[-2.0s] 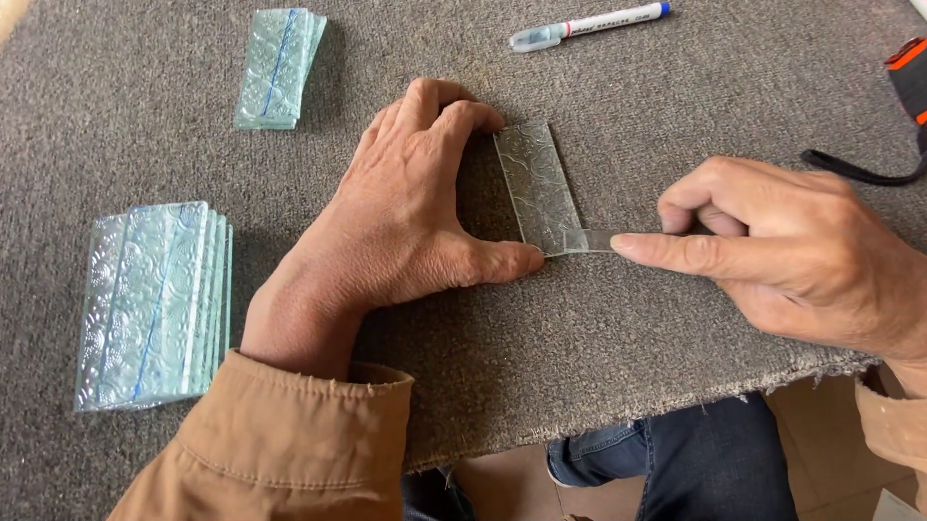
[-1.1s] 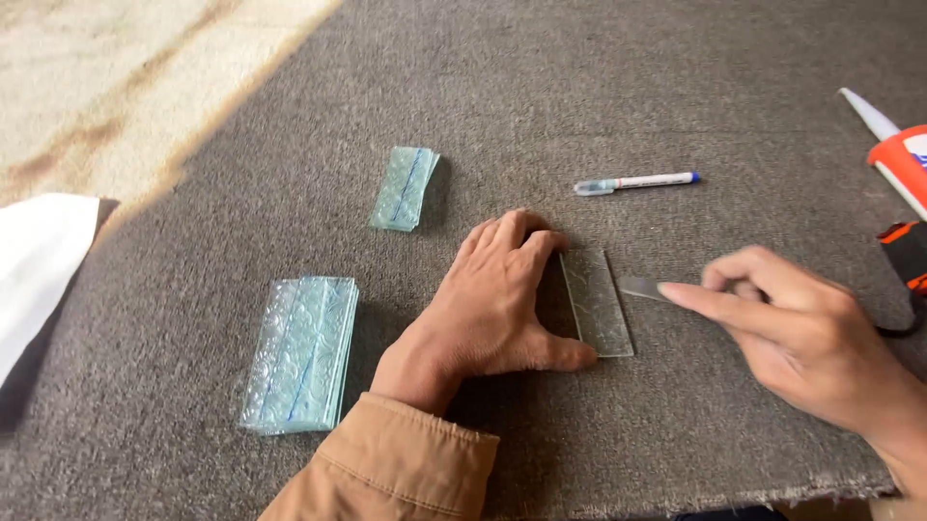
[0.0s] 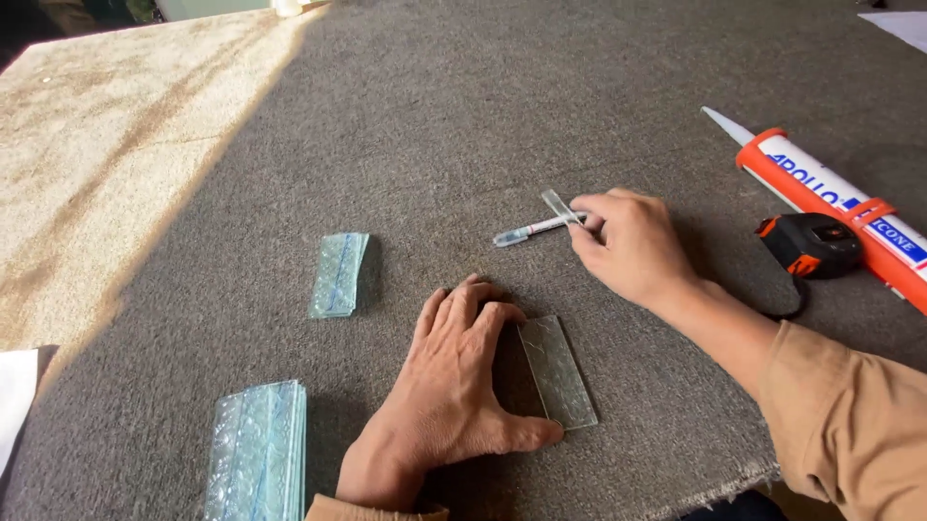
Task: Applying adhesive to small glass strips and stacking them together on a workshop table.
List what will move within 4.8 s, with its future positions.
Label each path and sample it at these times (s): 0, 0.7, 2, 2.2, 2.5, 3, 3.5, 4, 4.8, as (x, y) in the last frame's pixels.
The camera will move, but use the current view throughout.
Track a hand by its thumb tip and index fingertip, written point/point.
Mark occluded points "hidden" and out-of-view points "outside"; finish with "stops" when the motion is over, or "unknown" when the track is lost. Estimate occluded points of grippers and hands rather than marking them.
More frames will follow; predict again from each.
patterned glass rectangle: (558, 372) (543, 367) stops
patterned glass rectangle with blue line: (339, 274) (337, 271) (586, 339) (580, 344) (577, 352) (568, 364) stops
left hand: (554, 444)/(520, 323) (548, 435)/(515, 295) (547, 441)/(519, 291) (553, 444)/(521, 277) (552, 447)/(529, 281) (551, 445)/(535, 292) (561, 444)/(537, 290) (562, 437)/(532, 290) (560, 433)/(522, 311)
right hand: (573, 227)/(566, 206) (357, 315)/(314, 219) (598, 406)/(563, 300) (593, 417)/(558, 290) (605, 416)/(570, 288) (596, 429)/(572, 307) (593, 429)/(568, 310) (591, 430)/(563, 315) (590, 426)/(553, 307)

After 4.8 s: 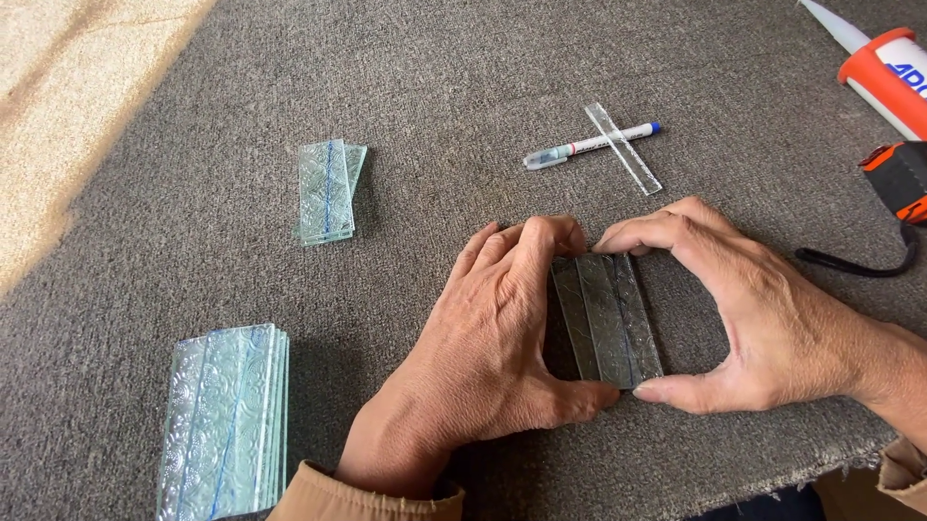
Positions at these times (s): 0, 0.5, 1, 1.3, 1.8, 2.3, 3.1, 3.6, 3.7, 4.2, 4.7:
patterned glass rectangle: (587, 323) (590, 323) (588, 322) (588, 320) (586, 320) (586, 318) (604, 316) (600, 318) (599, 319) (595, 322) hidden
left hand: (611, 404)/(574, 252) (608, 405)/(574, 262) (588, 401)/(571, 248) (596, 398)/(573, 248) (613, 399)/(572, 241) (609, 396)/(568, 256) (620, 401)/(569, 280) (537, 312)/(558, 267) (612, 388)/(570, 271) (528, 308)/(510, 192) (638, 339)/(644, 274)
right hand: (641, 393)/(610, 249) (643, 393)/(608, 251) (644, 397)/(607, 237) (641, 395)/(605, 239) (632, 390)/(601, 241) (633, 389)/(599, 242) (641, 390)/(609, 243) (637, 404)/(601, 268) (639, 395)/(605, 252) (620, 399)/(597, 210) (638, 394)/(605, 203)

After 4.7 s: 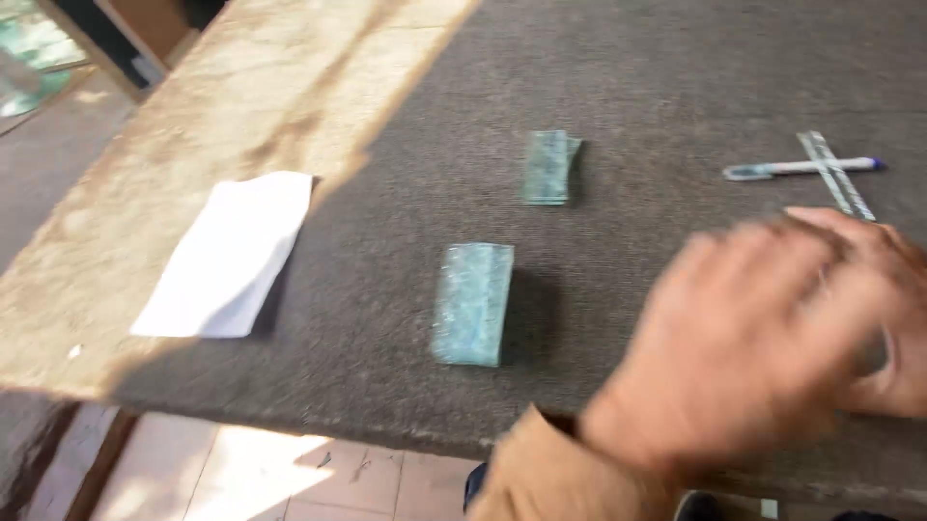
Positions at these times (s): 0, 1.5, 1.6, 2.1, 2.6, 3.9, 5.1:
left hand: (834, 301)/(857, 248) (363, 268)/(320, 225) (364, 269)/(322, 225) (366, 271)/(325, 226) (420, 375)/(393, 227) (441, 378)/(419, 227) (438, 373)/(419, 221)
right hand: (792, 397)/(802, 219) (498, 353)/(447, 176) (494, 348)/(443, 177) (492, 354)/(439, 179) (505, 355)/(449, 183) (505, 373)/(450, 200) (496, 369)/(443, 206)

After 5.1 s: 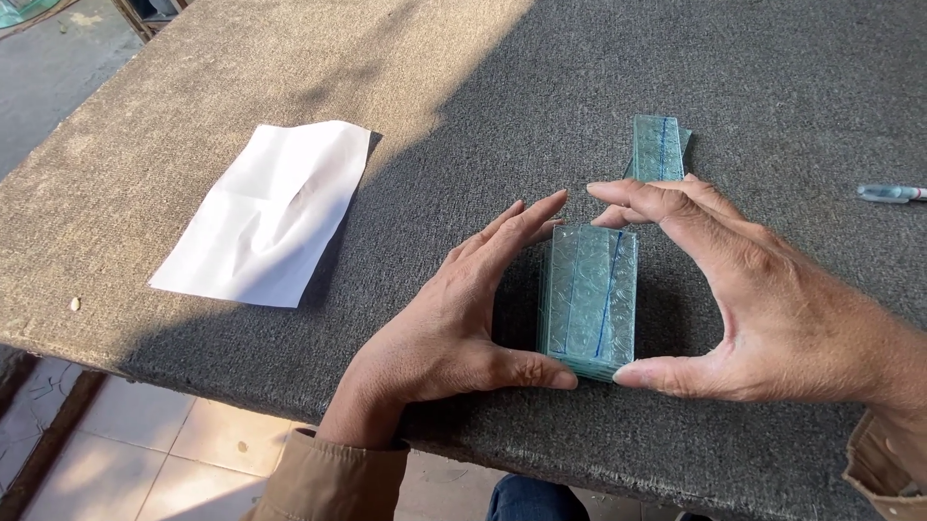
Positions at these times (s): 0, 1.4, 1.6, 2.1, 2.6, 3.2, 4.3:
patterned glass rectangle: (658, 148) (658, 148) (658, 148) (667, 163) (679, 235) (785, 283) outside
left hand: (569, 391)/(559, 201) (570, 383)/(553, 193) (570, 365)/(536, 177) (546, 293)/(498, 157) (515, 252)/(476, 155) (507, 259)/(444, 160) (892, 415)/(846, 322)
right hand: (623, 390)/(590, 187) (664, 346)/(616, 180) (728, 208)/(747, 90) (650, 217)/(668, 94) (703, 214)/(753, 134) (750, 361)/(815, 200) outside

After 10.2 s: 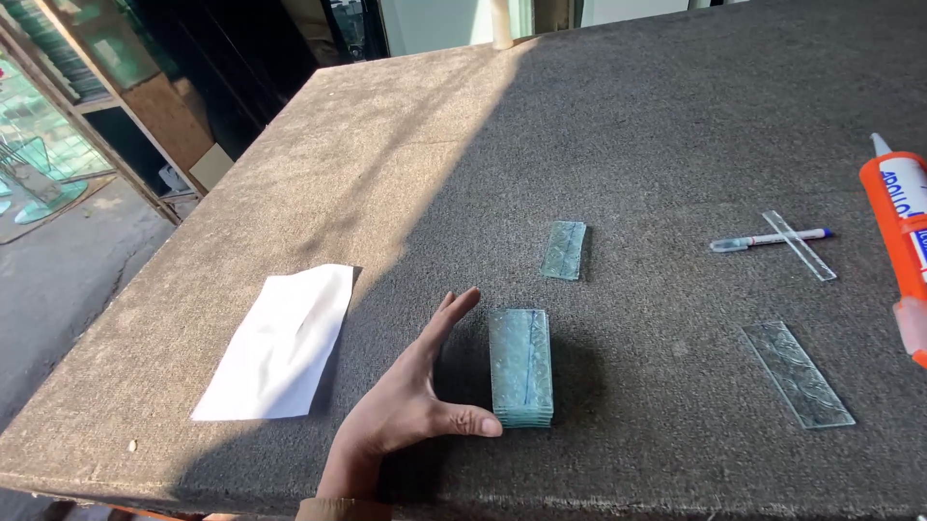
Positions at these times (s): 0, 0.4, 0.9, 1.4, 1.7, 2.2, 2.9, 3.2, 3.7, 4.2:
left hand: (499, 432)/(475, 291) (497, 428)/(487, 296) (498, 417)/(479, 276) stops

